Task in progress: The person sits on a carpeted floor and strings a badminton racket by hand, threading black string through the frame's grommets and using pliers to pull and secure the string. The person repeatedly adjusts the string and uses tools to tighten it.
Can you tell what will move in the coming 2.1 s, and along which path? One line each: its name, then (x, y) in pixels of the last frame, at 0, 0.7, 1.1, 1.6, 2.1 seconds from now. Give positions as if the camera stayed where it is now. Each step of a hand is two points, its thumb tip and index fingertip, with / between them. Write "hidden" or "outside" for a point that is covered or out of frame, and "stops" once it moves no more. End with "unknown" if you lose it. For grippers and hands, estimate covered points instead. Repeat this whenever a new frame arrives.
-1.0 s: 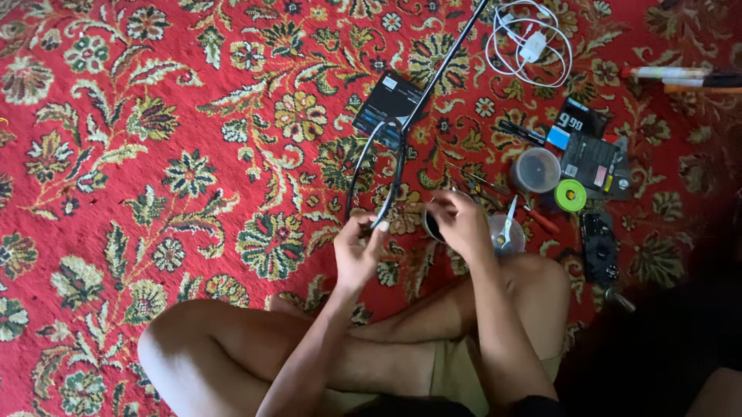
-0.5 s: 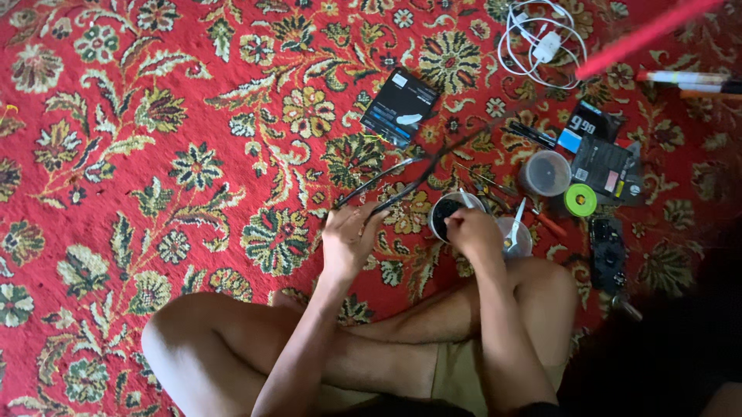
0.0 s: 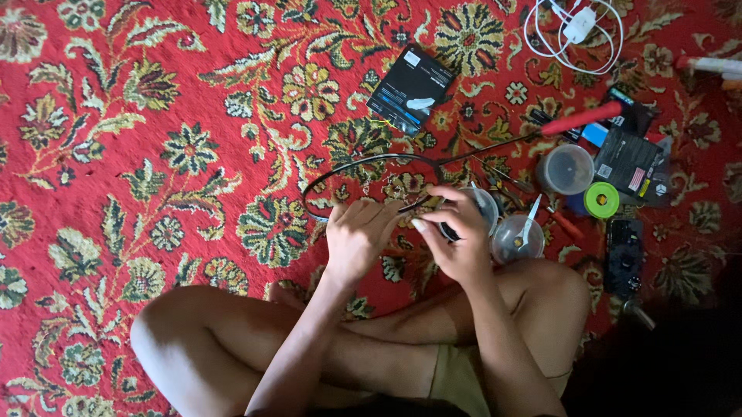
left hand: (401, 214)/(395, 209) (401, 217)/(401, 212) (408, 222)/(411, 209) stops

